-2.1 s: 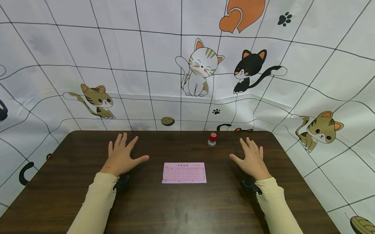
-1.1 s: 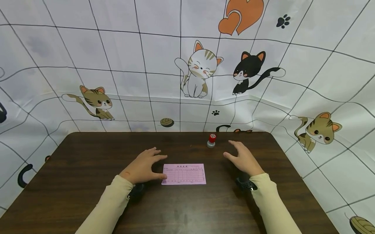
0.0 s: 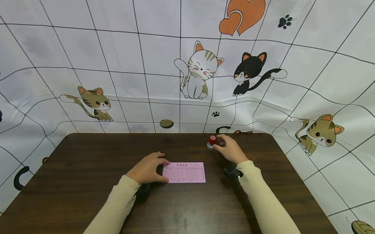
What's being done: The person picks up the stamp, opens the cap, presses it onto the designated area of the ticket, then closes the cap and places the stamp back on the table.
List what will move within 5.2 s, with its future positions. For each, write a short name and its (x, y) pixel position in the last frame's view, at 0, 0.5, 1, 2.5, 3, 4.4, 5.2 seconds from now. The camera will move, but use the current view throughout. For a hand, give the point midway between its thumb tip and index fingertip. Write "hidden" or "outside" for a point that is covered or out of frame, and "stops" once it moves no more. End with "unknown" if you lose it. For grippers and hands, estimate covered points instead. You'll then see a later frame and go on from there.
red and grey stamp: (212, 140) (212, 140) (212, 140) (208, 141) (200, 145) (187, 154) (189, 155)
translucent round stamp cap: (210, 147) (210, 147) (210, 147) (202, 143) (192, 147) (177, 156) (178, 155)
left hand: (168, 172) (168, 169) (169, 168) (177, 151) (178, 152) (179, 157) (179, 156)
right hand: (212, 141) (209, 139) (210, 139) (209, 141) (201, 145) (188, 153) (186, 157)

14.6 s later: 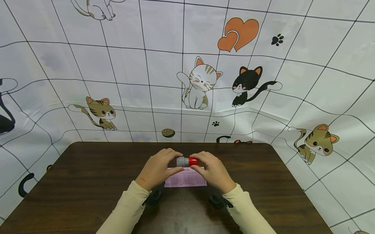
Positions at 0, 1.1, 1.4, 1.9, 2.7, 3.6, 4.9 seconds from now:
red and grey stamp: (191, 162) (202, 152) (204, 151) (206, 152) (208, 152) stops
translucent round stamp cap: (179, 162) (171, 157) (170, 157) (162, 157) (153, 159) (152, 162) hidden
left hand: (181, 162) (173, 158) (171, 158) (163, 157) (154, 159) (152, 161) (167, 163)
right hand: (189, 162) (201, 153) (203, 152) (205, 151) (207, 151) stops

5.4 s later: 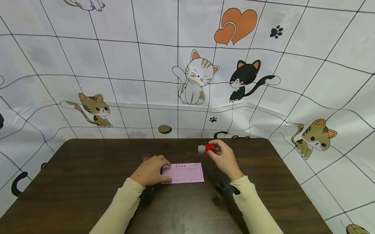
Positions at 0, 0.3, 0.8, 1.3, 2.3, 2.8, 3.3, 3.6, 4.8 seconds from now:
red and grey stamp: (207, 148) (207, 148) (208, 149) (208, 149) (202, 154) (198, 156) (195, 158) (194, 162) (194, 168)
right hand: (206, 147) (206, 147) (207, 148) (207, 148) (201, 151) (196, 154) (192, 157) (190, 161) (189, 167)

